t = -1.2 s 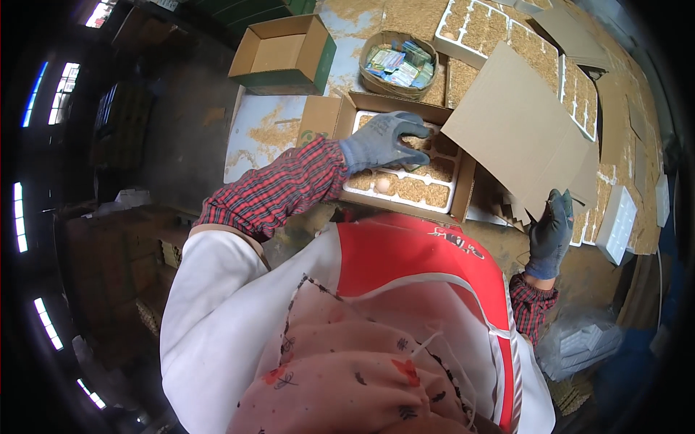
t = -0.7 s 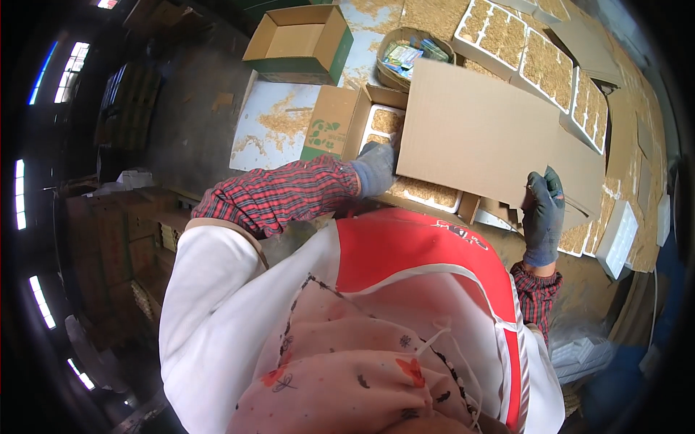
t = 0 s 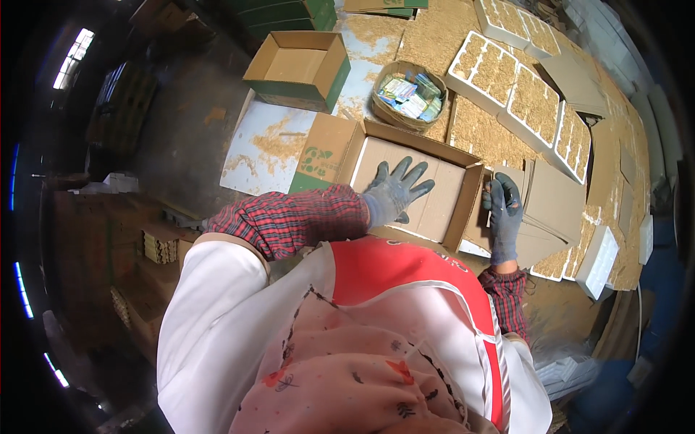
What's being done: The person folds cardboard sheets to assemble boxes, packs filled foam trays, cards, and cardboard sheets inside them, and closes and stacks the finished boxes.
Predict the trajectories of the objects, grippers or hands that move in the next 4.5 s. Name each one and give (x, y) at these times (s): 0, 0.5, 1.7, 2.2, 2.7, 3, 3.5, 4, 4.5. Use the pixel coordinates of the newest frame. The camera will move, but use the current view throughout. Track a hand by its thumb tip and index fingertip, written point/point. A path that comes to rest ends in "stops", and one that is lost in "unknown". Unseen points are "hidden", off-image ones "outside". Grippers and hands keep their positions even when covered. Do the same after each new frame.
green and brown cardboard box: (410, 187) (394, 179) (304, 53) (298, 46) stops
plain cardboard sheet: (410, 190) (393, 183) (295, 48) (291, 44) stops
green and brown folding carton: (324, 157) (324, 157) (324, 157) (389, 187) (410, 190) (417, 184) (427, 159) (422, 170) (399, 194)
left hand: (402, 220)/(424, 183) (376, 175)/(363, 153) (248, 72)/(260, 77) (320, 155)/(319, 155) (386, 215)/(417, 187) (384, 193)/(397, 162) (449, 193)/(454, 183) (370, 91)/(390, 96) (345, 164)/(333, 144)
right hand: (489, 189)/(489, 182) (442, 189)/(456, 180) (334, 89)/(355, 79) (451, 197)/(463, 200) (509, 138)/(511, 123) (502, 155)/(510, 134) (483, 197)/(483, 176) (536, 192)/(523, 160) (533, 156)/(531, 152)

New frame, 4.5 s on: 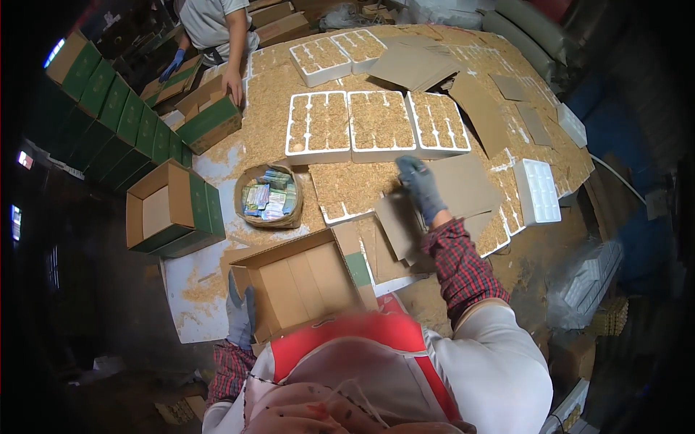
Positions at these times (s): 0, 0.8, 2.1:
stack of cardboard sheets: (445, 203) (438, 208) (314, 110)
right hand: (394, 170)/(393, 166) (462, 219)/(465, 222) (466, 263)/(471, 267)

